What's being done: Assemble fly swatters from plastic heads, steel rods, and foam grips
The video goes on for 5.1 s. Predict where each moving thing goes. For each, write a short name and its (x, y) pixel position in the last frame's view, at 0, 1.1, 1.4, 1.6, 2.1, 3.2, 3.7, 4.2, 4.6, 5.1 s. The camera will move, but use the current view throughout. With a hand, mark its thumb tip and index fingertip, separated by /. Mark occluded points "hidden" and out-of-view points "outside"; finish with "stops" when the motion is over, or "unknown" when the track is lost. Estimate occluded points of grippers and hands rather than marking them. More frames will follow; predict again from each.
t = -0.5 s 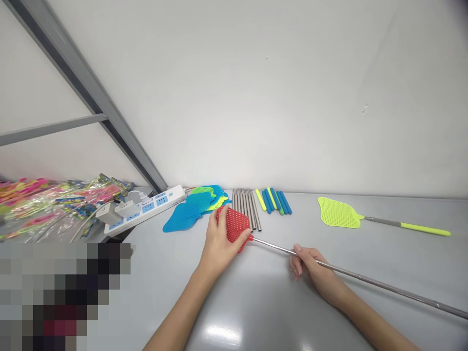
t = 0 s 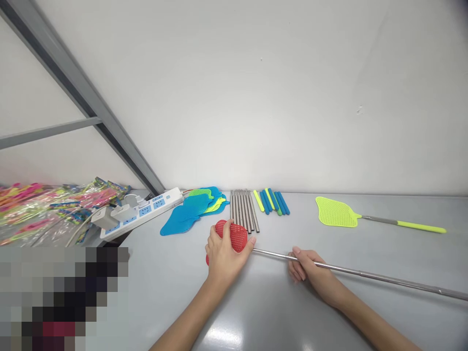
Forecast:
red fly swatter with telescopic steel rod and red grip: (336, 268) (351, 269) (358, 268) (359, 269) (361, 267) (345, 256) (341, 256) (346, 261) (349, 249) (357, 241)
left hand: (249, 238)/(232, 221) (257, 246)/(244, 229) (264, 253)/(247, 231) (266, 255)/(248, 232) (273, 263)/(251, 235) (242, 235)/(237, 218) (245, 239)/(236, 225) (238, 233)/(236, 225) (233, 229)/(232, 221) (232, 227)/(233, 220)
right hand: (294, 248)/(306, 279) (293, 249)/(304, 280) (293, 248)/(305, 279) (294, 249)/(305, 281) (293, 250)/(305, 283) (311, 235)/(319, 264) (304, 238)/(312, 271) (298, 242)/(307, 270) (315, 235)/(327, 260) (328, 225)/(333, 247)

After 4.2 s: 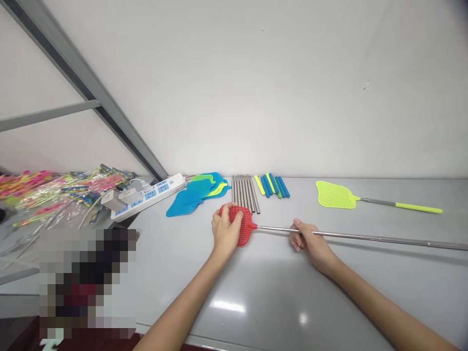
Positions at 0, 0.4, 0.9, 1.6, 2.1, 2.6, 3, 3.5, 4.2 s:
red fly swatter with telescopic steel rod and red grip: (340, 236) (343, 225) (352, 218) (335, 219) (335, 224) (332, 228) (332, 236) (330, 238) (330, 218)
left hand: (239, 213)/(237, 207) (234, 209)/(233, 203) (233, 208)/(234, 202) (274, 238)/(278, 242) (262, 241)/(263, 250) (262, 243)/(263, 252) (264, 248)/(267, 255) (265, 236)/(267, 244) (259, 227)/(263, 232)
right hand: (296, 220)/(302, 245) (312, 213)/(322, 235) (325, 204)/(329, 225) (319, 207)/(324, 228) (308, 214)/(318, 242) (305, 218)/(312, 247) (298, 224)/(297, 261) (294, 222)/(289, 252) (316, 208)/(316, 229)

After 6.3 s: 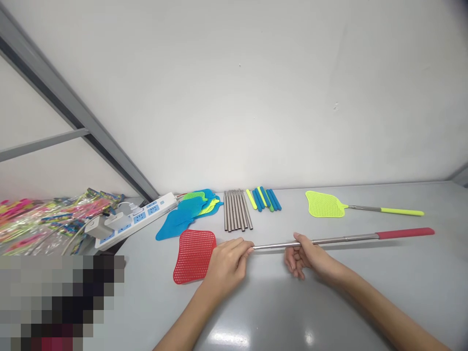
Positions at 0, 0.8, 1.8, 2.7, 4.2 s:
red fly swatter with telescopic steel rod and red grip: (306, 244) (308, 246) (317, 255) (322, 257) (321, 242)
left hand: (249, 249)/(254, 250) (255, 255)/(258, 259) (263, 262)/(267, 267) (270, 259)/(265, 261) (277, 276)/(288, 269)
right hand: (292, 233)/(295, 267) (291, 236)/(296, 275) (284, 245)/(283, 284) (279, 244)/(272, 275) (296, 229)/(280, 237)

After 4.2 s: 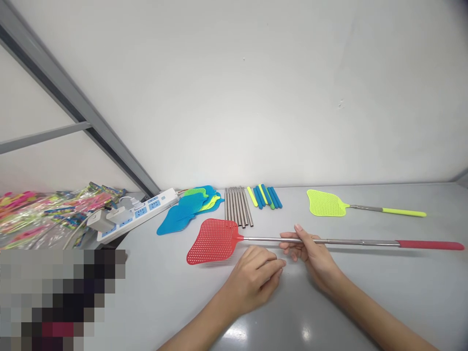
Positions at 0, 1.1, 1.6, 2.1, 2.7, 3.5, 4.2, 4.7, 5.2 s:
red fly swatter with telescopic steel rod and red grip: (322, 241) (316, 240) (317, 240) (319, 240) (322, 241) (324, 241) (320, 240) (308, 239) (328, 239)
left hand: (276, 273)/(288, 267) (270, 261)/(283, 240) (263, 259)/(282, 237) (265, 258)/(279, 237) (254, 255)/(269, 235) (221, 221)/(228, 214) (218, 220)/(224, 213) (210, 215)/(214, 210) (221, 226)/(220, 214)
right hand: (297, 227)/(281, 235) (289, 233)/(280, 240) (290, 233)/(283, 238) (289, 234)/(281, 240) (291, 233)/(279, 238) (293, 231)/(280, 239) (293, 230)/(281, 236) (294, 230)/(284, 232) (296, 228)/(283, 234)

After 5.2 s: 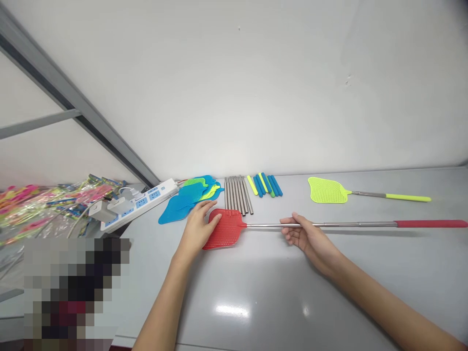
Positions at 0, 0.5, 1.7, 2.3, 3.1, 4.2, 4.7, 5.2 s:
red fly swatter with telescopic steel rod and red grip: (328, 224) (335, 222) (329, 223) (330, 230) (328, 223) (310, 213) stops
left hand: (220, 214)/(220, 202) (225, 217)/(226, 207) (255, 241)/(254, 253) (257, 245)/(255, 258) (264, 243)/(265, 255) (251, 232)/(248, 242) (254, 233)/(244, 246) (255, 235)/(244, 247)
right hand: (296, 215)/(282, 221) (298, 210)/(286, 222) (291, 219)/(284, 232) (285, 224)/(279, 238) (286, 221)/(280, 232) (293, 218)/(285, 217) (298, 213)/(290, 215) (297, 215)/(290, 216)

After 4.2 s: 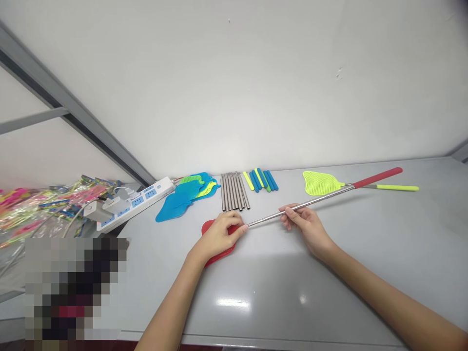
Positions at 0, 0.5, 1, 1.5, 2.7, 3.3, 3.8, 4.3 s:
left hand: (248, 226)/(245, 235) (250, 226)/(241, 239) (251, 228)/(241, 240) (250, 228)/(240, 239) (253, 227)/(244, 242) (254, 228)/(246, 243) stops
right hand: (288, 210)/(280, 210) (292, 205)/(285, 208) (292, 207)/(285, 209) (290, 206)/(285, 209) (279, 216)/(274, 218) (273, 221)/(269, 223) stops

